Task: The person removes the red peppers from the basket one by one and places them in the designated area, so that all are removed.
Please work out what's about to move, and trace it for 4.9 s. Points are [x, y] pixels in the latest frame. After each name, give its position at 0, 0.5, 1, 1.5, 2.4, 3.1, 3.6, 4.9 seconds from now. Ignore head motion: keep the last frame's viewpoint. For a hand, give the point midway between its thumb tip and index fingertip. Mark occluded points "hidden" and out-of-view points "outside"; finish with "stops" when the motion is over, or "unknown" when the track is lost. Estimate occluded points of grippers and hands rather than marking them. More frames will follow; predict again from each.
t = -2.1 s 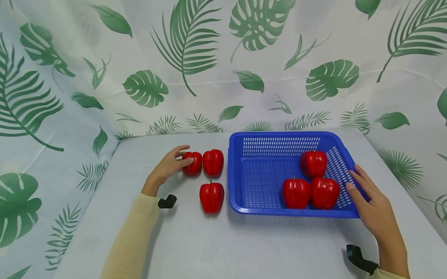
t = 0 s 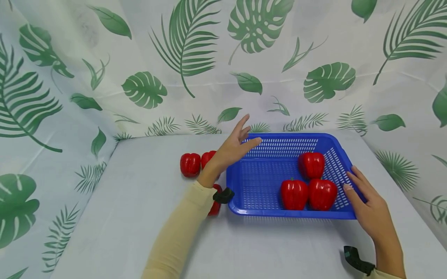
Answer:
red bell pepper: [294, 195] [294, 195] [294, 195] [294, 195] [295, 195] [293, 194] [292, 184] [248, 162]
left hand: [262, 127] [284, 140] [299, 154] [304, 172] [308, 190] [302, 186] [299, 176] [254, 153]

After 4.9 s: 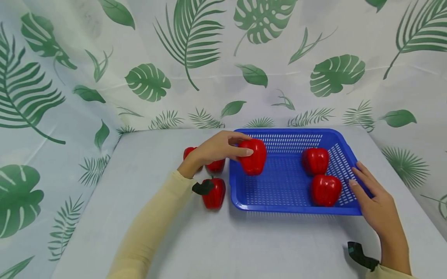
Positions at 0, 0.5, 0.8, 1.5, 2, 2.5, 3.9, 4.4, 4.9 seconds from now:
red bell pepper: [252, 157] [232, 157] [219, 159] [198, 169] [188, 177] [188, 185] stops
left hand: [258, 147] [239, 148] [225, 151] [204, 160] [193, 167] [195, 176] [189, 141] [206, 134] [227, 128]

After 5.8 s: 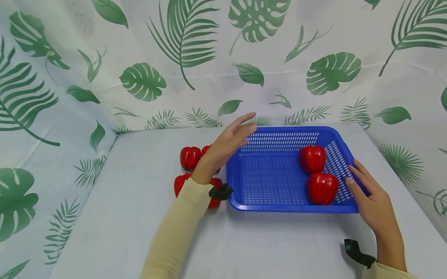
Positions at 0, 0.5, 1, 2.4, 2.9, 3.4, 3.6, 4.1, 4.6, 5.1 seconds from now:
red bell pepper: [312, 160] [312, 160] [312, 160] [314, 158] [315, 159] [314, 159] [314, 159] [309, 154] [301, 147] [289, 139]
left hand: [262, 121] [283, 122] [297, 125] [322, 146] [320, 149] [322, 153] [321, 153] [316, 148] [308, 141] [296, 132]

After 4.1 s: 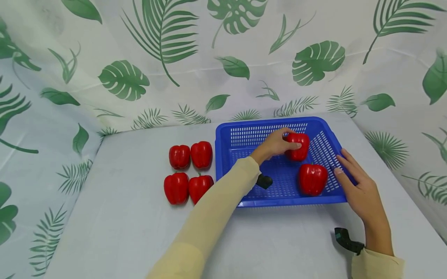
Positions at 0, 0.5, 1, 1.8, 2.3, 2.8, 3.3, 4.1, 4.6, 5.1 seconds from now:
red bell pepper: [298, 146] [290, 140] [277, 132] [252, 125] [227, 124] [202, 127] [175, 133] [150, 147] [153, 154] [154, 156]
left hand: [304, 140] [296, 134] [283, 125] [257, 116] [232, 115] [205, 119] [178, 125] [153, 139] [156, 146] [158, 148]

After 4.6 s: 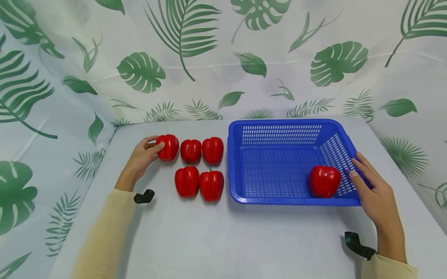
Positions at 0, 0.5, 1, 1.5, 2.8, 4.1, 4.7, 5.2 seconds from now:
left hand: [169, 140] [171, 142] [170, 142] [166, 132] [217, 104] [286, 114] [319, 129] [335, 147]

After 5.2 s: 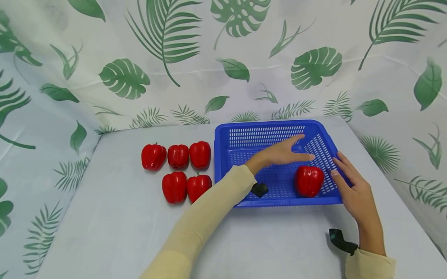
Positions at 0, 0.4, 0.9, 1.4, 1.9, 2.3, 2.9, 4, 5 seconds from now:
red bell pepper: [309, 181] [309, 181] [310, 183] [309, 183] [309, 179] [309, 171] [297, 160] [249, 149] [182, 155]
left hand: [316, 147] [319, 159] [317, 172] [315, 172] [316, 170] [315, 161] [301, 150] [251, 137] [181, 143]

